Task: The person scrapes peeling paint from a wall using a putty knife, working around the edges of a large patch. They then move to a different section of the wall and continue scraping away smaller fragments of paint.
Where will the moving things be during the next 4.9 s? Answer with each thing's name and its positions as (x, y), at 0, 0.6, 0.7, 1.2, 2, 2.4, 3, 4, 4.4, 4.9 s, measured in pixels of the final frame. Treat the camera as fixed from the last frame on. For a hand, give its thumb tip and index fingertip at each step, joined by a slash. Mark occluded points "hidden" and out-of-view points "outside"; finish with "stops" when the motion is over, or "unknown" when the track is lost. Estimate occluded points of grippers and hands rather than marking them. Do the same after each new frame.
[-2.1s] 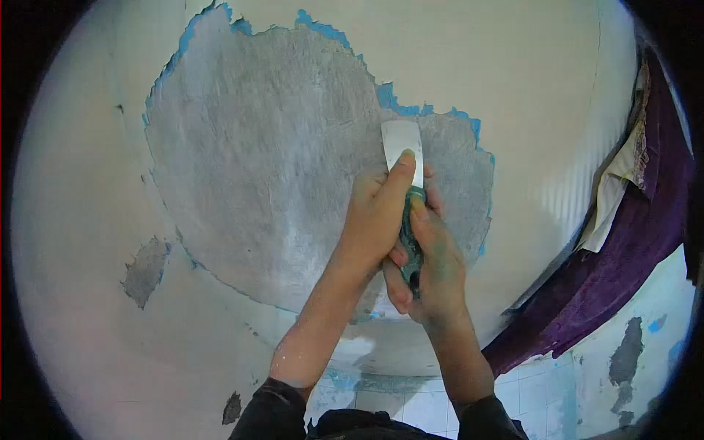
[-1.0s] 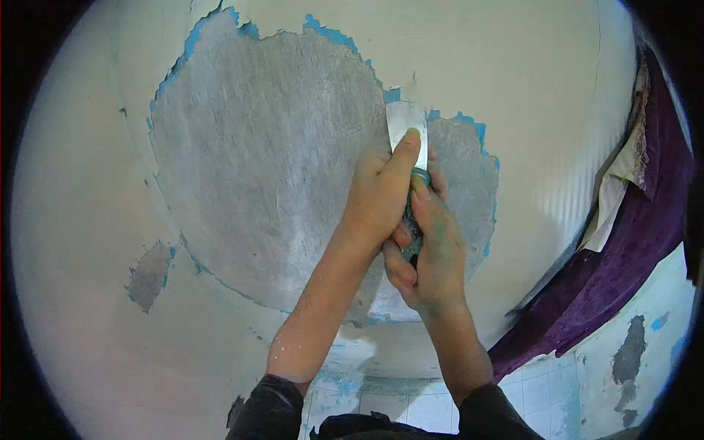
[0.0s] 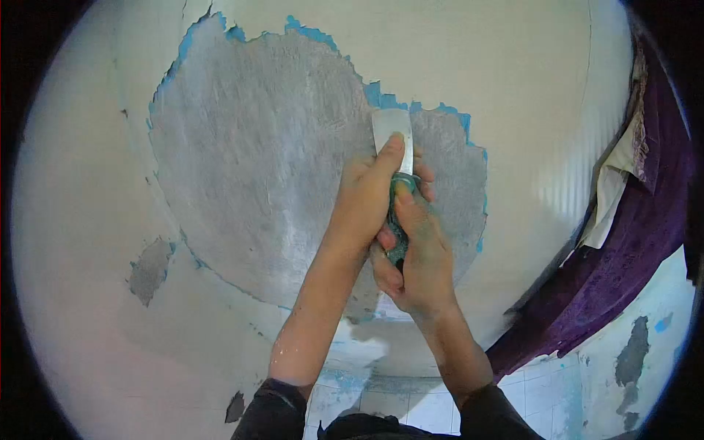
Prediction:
putty knife with green handle: (401, 177) (389, 180) (388, 176) (382, 178) (374, 170) (378, 177) (373, 180) (376, 174) stops
left hand: (402, 136)/(421, 158) (391, 139)/(411, 147) (388, 130)/(413, 141) (382, 135)/(407, 143) (377, 122)/(400, 139) (378, 137)/(397, 151) (373, 136)/(396, 158) (368, 135)/(389, 137) (368, 132)/(391, 135) (364, 130)/(390, 140)
right hand: (412, 192)/(383, 206) (395, 196)/(381, 176) (392, 194)/(378, 172) (390, 193)/(367, 216) (380, 181)/(358, 204) (382, 184)/(361, 207) (381, 205)/(354, 215) (386, 198)/(366, 193) (383, 193)/(360, 191) (381, 197)/(362, 183)

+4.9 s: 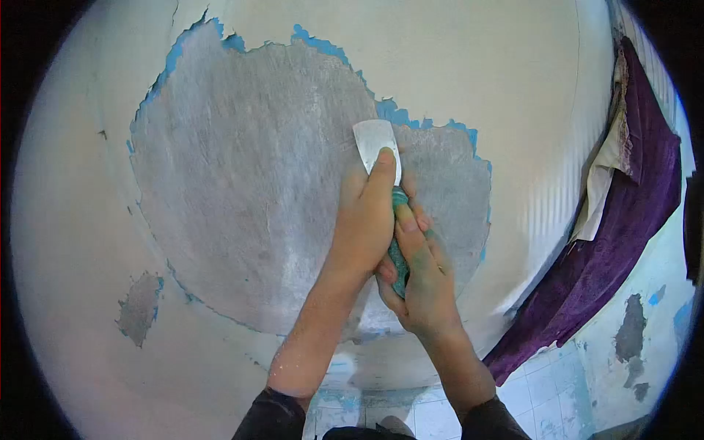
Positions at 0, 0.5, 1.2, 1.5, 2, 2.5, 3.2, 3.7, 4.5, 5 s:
putty knife with green handle: (398, 194) (399, 176) (398, 190) (396, 175) (396, 176) (394, 182) (397, 185) (399, 183) (399, 183) (396, 177)
left hand: (386, 149)/(407, 159) (393, 143)/(408, 152) (388, 147)/(405, 159) (385, 135)/(404, 152) (386, 135)/(407, 154) (385, 139)/(404, 161) (392, 144)/(403, 151) (389, 140)/(403, 153) (392, 144)/(407, 157) (388, 137)/(397, 147)
right hand: (408, 218)/(381, 204) (408, 205)/(386, 184) (410, 212)/(386, 190) (409, 207)/(390, 181) (411, 197)/(384, 185) (413, 201)/(383, 201) (413, 205)/(377, 195) (415, 203)/(379, 194) (415, 203)/(382, 197) (410, 199)/(376, 208)

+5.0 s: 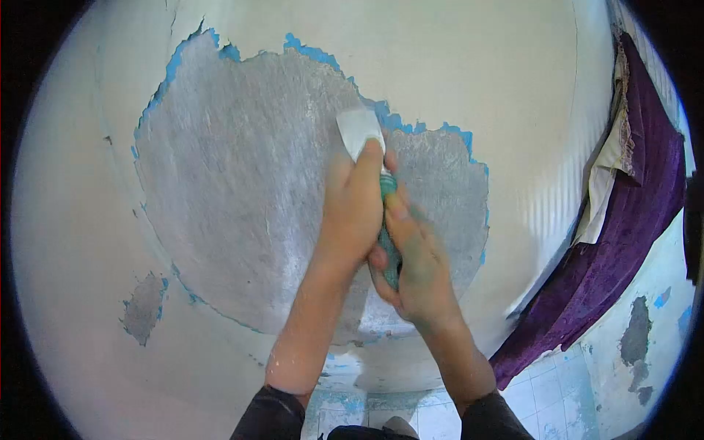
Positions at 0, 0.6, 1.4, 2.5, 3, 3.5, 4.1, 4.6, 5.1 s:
putty knife with green handle: (387, 181) (386, 184) (389, 172) (393, 193) (416, 204) (399, 193) (397, 198) (393, 197) (383, 209)
left hand: (379, 142)/(389, 152) (374, 142)/(386, 153) (379, 145)/(387, 150) (382, 152)/(393, 157) (405, 173)/(417, 170) (364, 183)/(379, 173) (360, 180)/(429, 177) (358, 177)/(415, 193) (350, 177)/(408, 197)
right hand: (399, 204)/(367, 213) (399, 198)/(364, 193) (402, 191)/(367, 187) (404, 211)/(372, 192) (417, 245)/(429, 197) (411, 227)/(404, 175) (407, 238)/(405, 187) (407, 240)/(401, 184) (394, 255)/(391, 203)

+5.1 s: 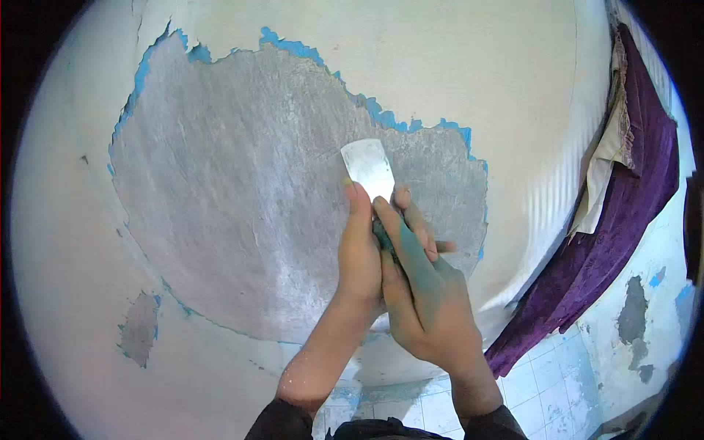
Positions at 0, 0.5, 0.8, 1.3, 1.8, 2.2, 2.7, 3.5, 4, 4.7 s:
putty knife with green handle: (381, 220) (377, 208) (381, 200) (385, 195) (375, 182) (367, 216) (354, 199) (359, 199) (376, 199) (363, 195)
left hand: (341, 186)/(407, 204) (341, 169)/(399, 192) (343, 158)/(400, 182) (347, 158)/(408, 180) (329, 136)/(399, 159) (331, 169)/(393, 191) (321, 152)/(389, 178) (326, 140)/(388, 164) (346, 142)/(397, 158) (345, 137)/(386, 143)
right hand: (396, 269)/(388, 213) (396, 256)/(399, 197) (407, 255)/(399, 196) (418, 250)/(406, 194) (407, 240)/(397, 181) (395, 260)/(389, 199) (372, 251)/(367, 193) (382, 247)/(373, 180) (403, 249)/(381, 186) (387, 245)/(373, 177)

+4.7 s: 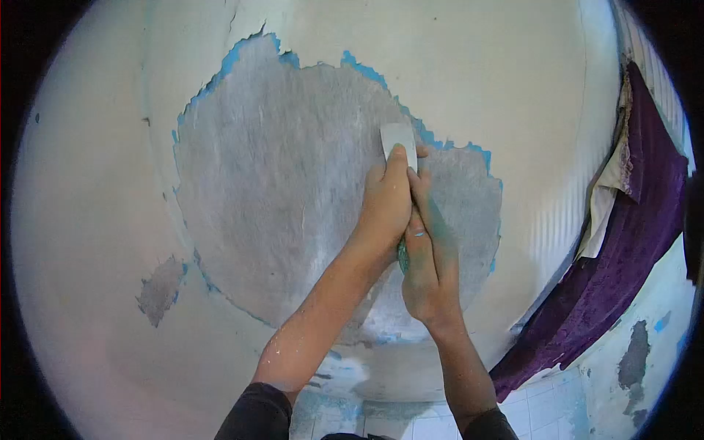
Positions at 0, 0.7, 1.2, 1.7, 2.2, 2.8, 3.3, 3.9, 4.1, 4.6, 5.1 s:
putty knife with green handle: (409, 185) (415, 187) (413, 177) (413, 181) (413, 161) (412, 182) (409, 162) (404, 174) (404, 162) (403, 161) (401, 156)
left hand: (401, 143)/(427, 153) (405, 149)/(428, 155) (403, 141)/(428, 146) (402, 147)/(427, 158) (398, 122)/(428, 129) (401, 140)/(431, 149) (397, 124)/(423, 129) (393, 129)/(419, 127) (391, 120)/(418, 120) (389, 120)/(414, 119) (386, 118)/(410, 122)
right hand: (425, 216)/(418, 172) (428, 215)/(421, 174) (428, 212)/(421, 170) (427, 208)/(421, 166) (431, 195)/(422, 151) (428, 206)/(420, 165) (425, 193)/(417, 150) (422, 195)/(414, 153) (422, 187)/(412, 144) (419, 192)/(408, 149) (415, 186)/(401, 145)

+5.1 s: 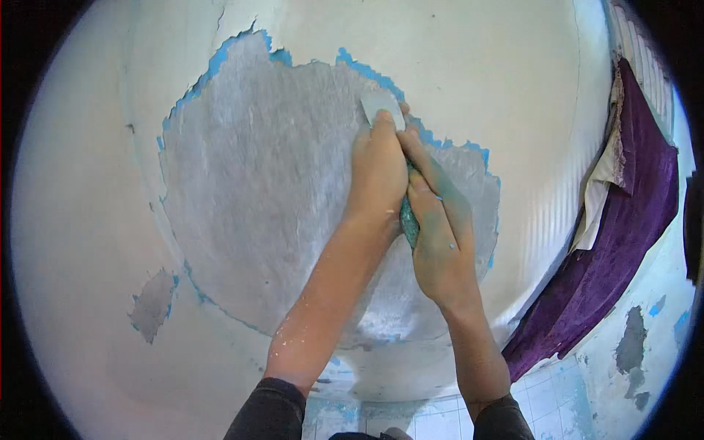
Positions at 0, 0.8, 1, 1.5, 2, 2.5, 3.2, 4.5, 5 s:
putty knife with green handle: (404, 157) (397, 156) (398, 152) (398, 148) (392, 149) (388, 152) (378, 137) (373, 143) (366, 131)
left hand: (386, 117)/(410, 121) (382, 106)/(408, 111) (382, 105)/(409, 114) (381, 108)/(407, 115) (378, 107)/(404, 110) (381, 111)/(406, 114) (372, 98)/(396, 100) (369, 97)/(394, 99) (358, 94)/(383, 101)
right hand: (425, 189)/(405, 146) (417, 176)/(406, 131) (419, 171)/(405, 125) (414, 173)/(401, 127) (407, 177)/(397, 129) (404, 189)/(392, 144) (391, 168)/(389, 114) (381, 163)/(387, 107) (371, 160)/(368, 116)

